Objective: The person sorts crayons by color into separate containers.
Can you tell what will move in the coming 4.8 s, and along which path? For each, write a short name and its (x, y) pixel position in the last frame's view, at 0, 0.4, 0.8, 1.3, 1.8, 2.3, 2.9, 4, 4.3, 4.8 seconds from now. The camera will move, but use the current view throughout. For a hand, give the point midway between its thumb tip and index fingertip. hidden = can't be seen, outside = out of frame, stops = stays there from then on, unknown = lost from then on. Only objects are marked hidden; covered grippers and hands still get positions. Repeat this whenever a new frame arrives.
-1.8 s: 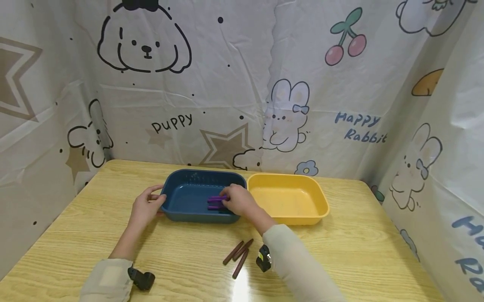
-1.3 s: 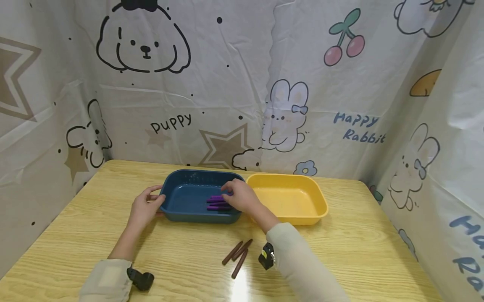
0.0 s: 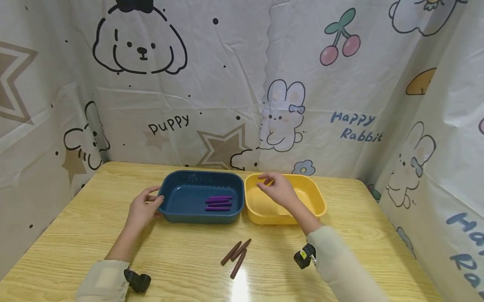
brown crayon: (231, 253) (231, 253) (231, 253) (231, 253) (231, 253) (231, 253) (231, 253) (232, 249) (232, 247) (233, 239)
left hand: (164, 190) (164, 189) (165, 189) (165, 188) (163, 186) (177, 187) (213, 211) (229, 249) (229, 250) (229, 240)
right hand: (257, 182) (272, 182) (296, 182) (314, 187) (316, 193) stops

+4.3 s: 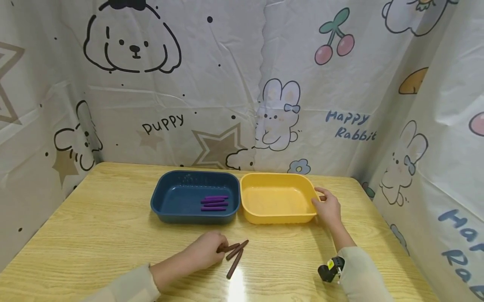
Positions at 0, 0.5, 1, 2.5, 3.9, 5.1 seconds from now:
brown crayon: (228, 247) (229, 239) (233, 219) (255, 183) (255, 201) (255, 201)
left hand: (225, 250) (225, 240) (230, 221) (251, 185) (257, 187) (254, 195)

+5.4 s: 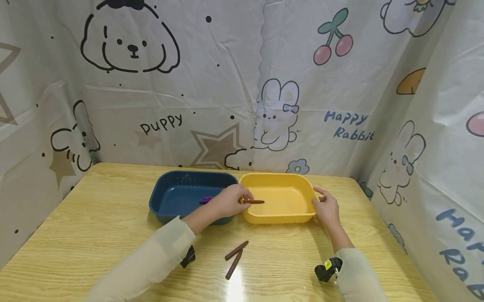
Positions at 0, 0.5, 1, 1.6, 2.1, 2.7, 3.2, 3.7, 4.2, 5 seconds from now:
brown crayon: (237, 250) (237, 250) (237, 250) (238, 249) (239, 247) (240, 241) (243, 221) (250, 204) (254, 196) (257, 190)
left hand: (251, 203) (246, 215) (241, 229) (236, 249) (236, 249) (236, 242) (239, 223) (245, 206) (250, 197) (253, 191)

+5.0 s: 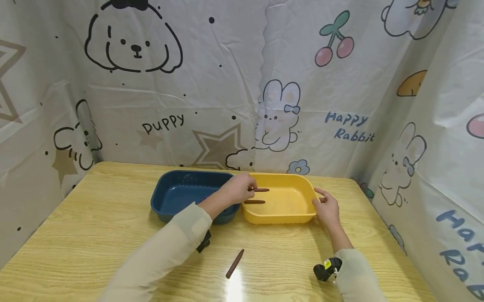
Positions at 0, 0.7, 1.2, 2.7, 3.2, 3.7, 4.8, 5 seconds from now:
left hand: (254, 191) (254, 188) (256, 188) (252, 191) (250, 197) (248, 203) (243, 216) (243, 220)

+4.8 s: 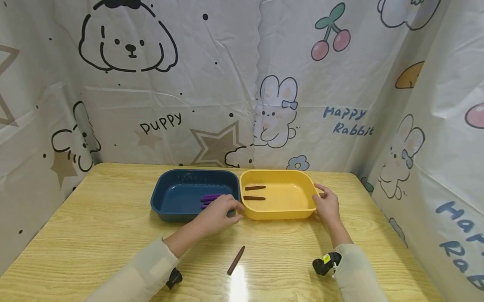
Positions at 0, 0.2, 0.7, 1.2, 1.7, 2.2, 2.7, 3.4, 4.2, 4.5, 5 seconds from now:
brown crayon: (236, 260) (236, 260) (236, 260) (237, 260) (238, 253) (240, 243) (244, 223) (247, 201) (253, 191) (253, 188) (255, 186)
left hand: (242, 214) (242, 217) (240, 236) (241, 255) (236, 254) (238, 244) (243, 225) (246, 204) (253, 193) (253, 190) (256, 188)

